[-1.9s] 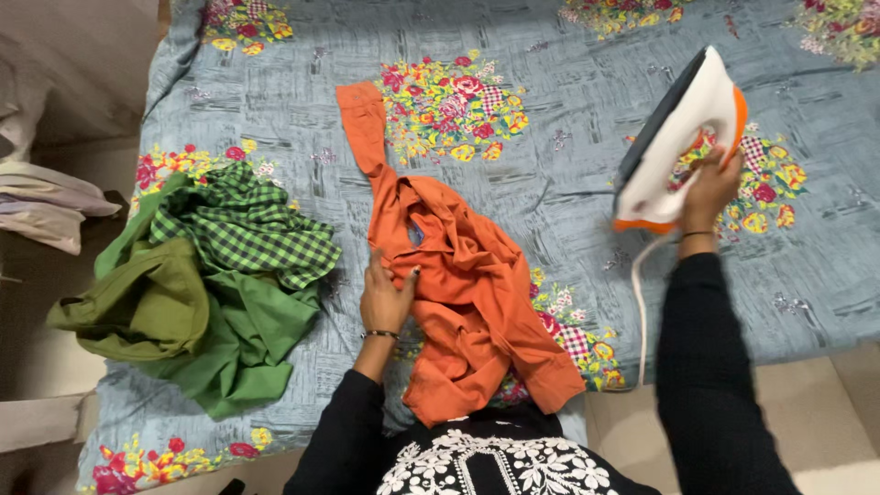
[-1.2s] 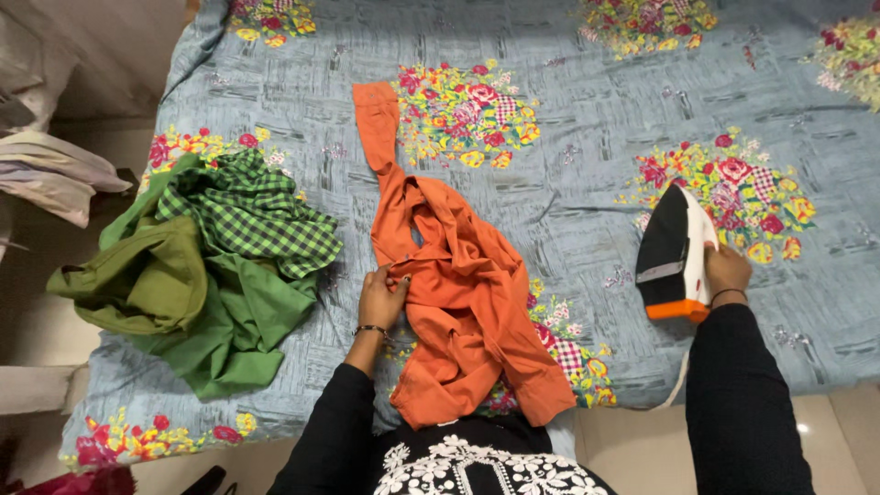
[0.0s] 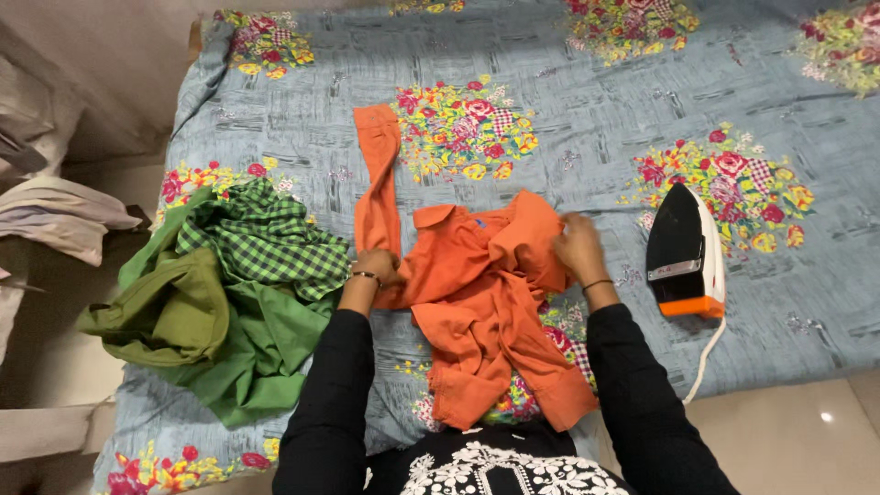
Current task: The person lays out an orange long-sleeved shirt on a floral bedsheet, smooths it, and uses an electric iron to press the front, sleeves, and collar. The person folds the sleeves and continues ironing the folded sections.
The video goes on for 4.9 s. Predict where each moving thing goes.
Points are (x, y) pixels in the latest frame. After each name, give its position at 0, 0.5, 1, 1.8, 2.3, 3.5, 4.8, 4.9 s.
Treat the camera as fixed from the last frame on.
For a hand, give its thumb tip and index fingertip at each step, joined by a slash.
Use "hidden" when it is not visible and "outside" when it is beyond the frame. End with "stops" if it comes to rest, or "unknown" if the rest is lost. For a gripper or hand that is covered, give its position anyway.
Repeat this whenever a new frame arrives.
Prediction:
orange long-sleeved shirt: (474, 289) (465, 265) (462, 288) (449, 164) (448, 167) (468, 228) (482, 227) (482, 228)
pile of green clothes: (224, 293) (224, 293) (224, 293) (224, 293) (224, 293) (224, 293) (225, 275) (227, 278)
left hand: (403, 283)/(391, 273) (331, 233)/(333, 236) (395, 307)/(373, 307) (397, 241)/(369, 218) (367, 232)/(366, 230) (375, 338)/(360, 327) (339, 246)/(320, 220) (302, 258)/(277, 229)
right hand: (558, 233)/(563, 217) (633, 211)/(630, 207) (566, 289)/(558, 275) (513, 236)/(532, 212) (578, 210)/(580, 219) (600, 322)/(613, 319) (604, 327)/(626, 340) (605, 326)/(625, 334)

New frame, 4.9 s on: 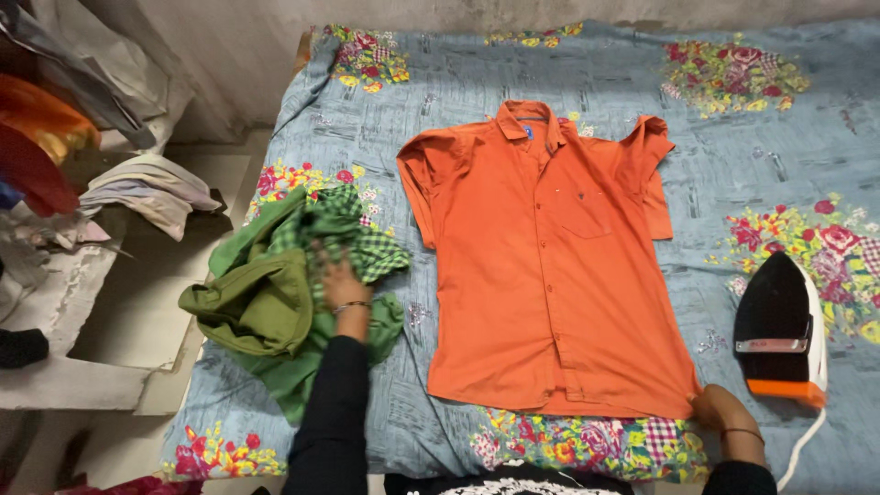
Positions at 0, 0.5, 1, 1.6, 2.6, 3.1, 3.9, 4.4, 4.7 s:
orange long-sleeved shirt: (547, 264) (542, 264) (537, 266) (536, 264) (540, 261) (533, 261) (529, 256) (532, 247) (531, 243)
pile of green clothes: (300, 292) (290, 305) (286, 314) (281, 308) stops
left hand: (371, 280)/(351, 249) (299, 325)/(304, 299) (376, 353)/(358, 321) (428, 241)/(416, 245) (264, 190)/(259, 163) (383, 188)/(380, 160) (433, 208)/(414, 193) (431, 170)/(413, 157) (431, 170)/(411, 156)
right hand: (675, 389)/(697, 401) (672, 388)/(691, 398) (676, 380)/(695, 372) (553, 335)/(576, 308) (556, 333)/(580, 306) (618, 232)/(624, 232) (781, 176)/(799, 163) (642, 168)/(667, 152) (659, 151)/(678, 147)

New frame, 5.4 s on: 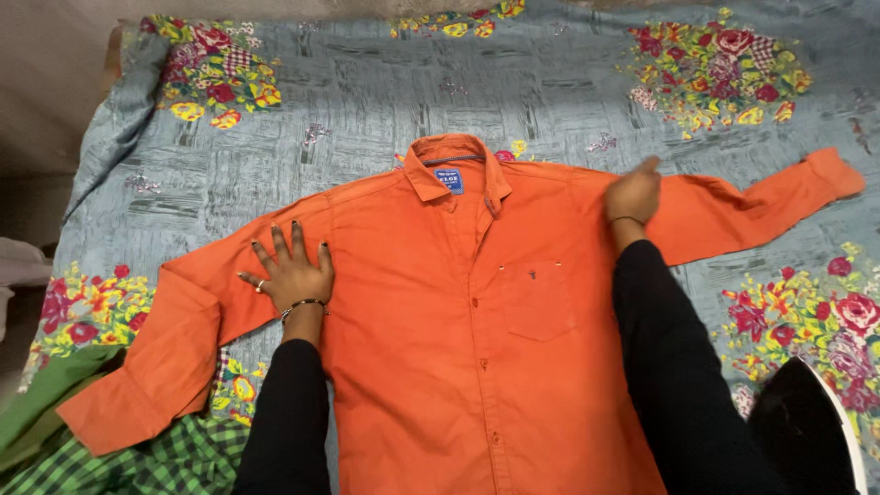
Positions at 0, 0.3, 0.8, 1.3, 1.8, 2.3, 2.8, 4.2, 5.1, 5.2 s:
orange long-sleeved shirt: (477, 330) (477, 324) (480, 322) (480, 321) (476, 319) (471, 323) (471, 372) (475, 382) (485, 437) (487, 435)
left hand: (324, 246)/(293, 222) (327, 244)/(295, 221) (326, 247)/(295, 225) (324, 245)/(294, 222) (339, 220)/(320, 203) (435, 211)/(409, 173) (388, 398)/(365, 357) outside outside outside
right hand: (626, 167)/(653, 157) (489, 181)/(505, 179) (468, 172)/(467, 172) (441, 212)/(452, 177) (440, 196)/(446, 180) (453, 191)/(460, 159) (532, 353)/(553, 316) outside outside outside

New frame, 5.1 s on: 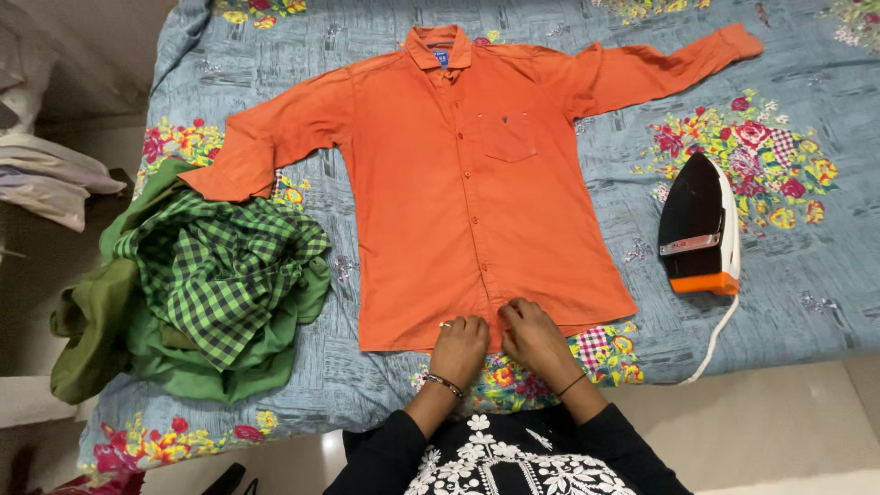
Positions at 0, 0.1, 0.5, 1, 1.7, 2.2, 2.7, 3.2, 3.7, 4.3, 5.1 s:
white and orange electric iron: (700, 228) (700, 228) (700, 228) (700, 228) (694, 216) (532, 249) (557, 247) (527, 266) (593, 268) (526, 217) (509, 197)
left hand: (482, 339)/(478, 326) (482, 341)/(481, 331) (492, 345)/(492, 336) (512, 346)/(507, 313) (490, 285)/(482, 264) (502, 322)/(482, 265) (500, 325)/(482, 264) (499, 323)/(482, 263) (499, 323)/(481, 263) (496, 325)/(481, 264) (500, 322)/(493, 269)
right hand: (505, 331)/(502, 313) (505, 328)/(503, 314) (502, 328)/(501, 319) (638, 257)/(644, 252) (702, 231)/(695, 233) (545, 240)/(554, 195) (577, 240)/(566, 200) (540, 269)/(533, 224) (609, 266)/(608, 219) (546, 212)/(533, 171) (527, 191)/(514, 149)

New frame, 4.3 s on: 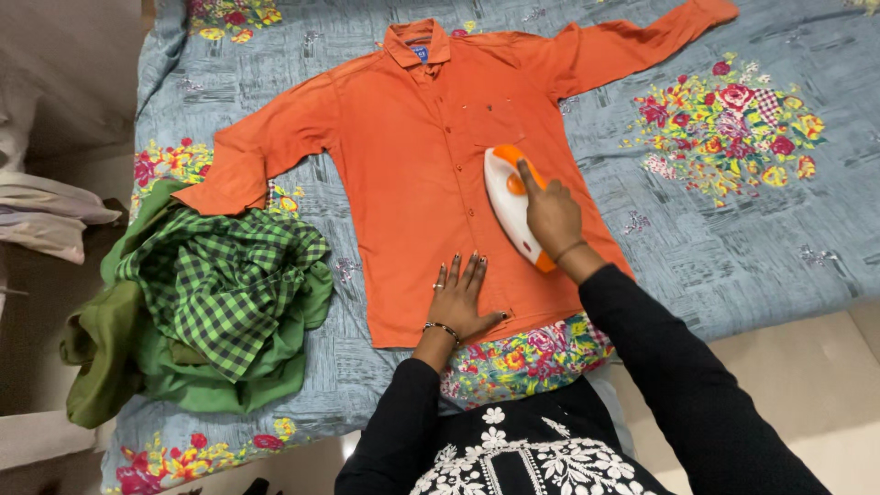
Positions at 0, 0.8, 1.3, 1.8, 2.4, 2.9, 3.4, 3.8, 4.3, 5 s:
white and orange electric iron: (521, 206) (502, 187) (525, 224) (533, 206) (556, 158) (552, 217) (528, 255) (587, 238) (553, 258) (495, 255)
left hand: (502, 317)/(481, 258) (506, 314)/(494, 262) (506, 312)/(492, 261) (507, 313)/(492, 262) (508, 308)/(495, 260) (509, 309)/(494, 263) (512, 312)/(493, 265) (512, 312)/(494, 266) (511, 312)/(492, 267) (436, 284)/(420, 255)
right hand: (540, 199)/(523, 160) (519, 180)/(502, 140) (541, 220)/(533, 177) (543, 202)/(543, 156) (565, 150)/(571, 110) (566, 210)/(564, 166) (544, 259)/(534, 212) (600, 237)/(600, 191) (576, 258)/(563, 217) (506, 246)/(513, 203)

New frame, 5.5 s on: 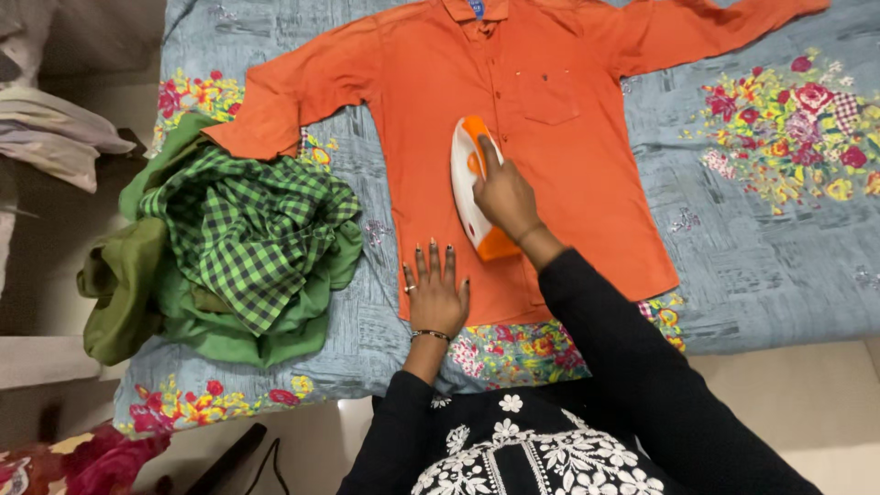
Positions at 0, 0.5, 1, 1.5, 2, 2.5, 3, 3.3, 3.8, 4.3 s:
white and orange electric iron: (483, 187) (474, 230) (461, 215) (426, 196) (428, 239) (419, 232) (413, 203) (430, 272) (463, 224) (480, 199)
left hand: (467, 282)/(447, 245) (460, 288)/(437, 249) (459, 313)/(439, 280) (449, 322)/(438, 296) (402, 295)/(388, 270) (403, 299)/(386, 265) (402, 301)/(382, 263) (399, 301)/(376, 263) (401, 303)/(400, 266) (400, 298)/(398, 263)
right hand: (480, 180)/(485, 134) (480, 208)/(478, 180) (443, 185)/(453, 153) (408, 167)/(415, 135) (415, 217)/(420, 180) (402, 211)/(407, 175) (397, 176)/(404, 146) (411, 251)/(412, 212) (451, 196)/(458, 161) (469, 169)/(481, 138)

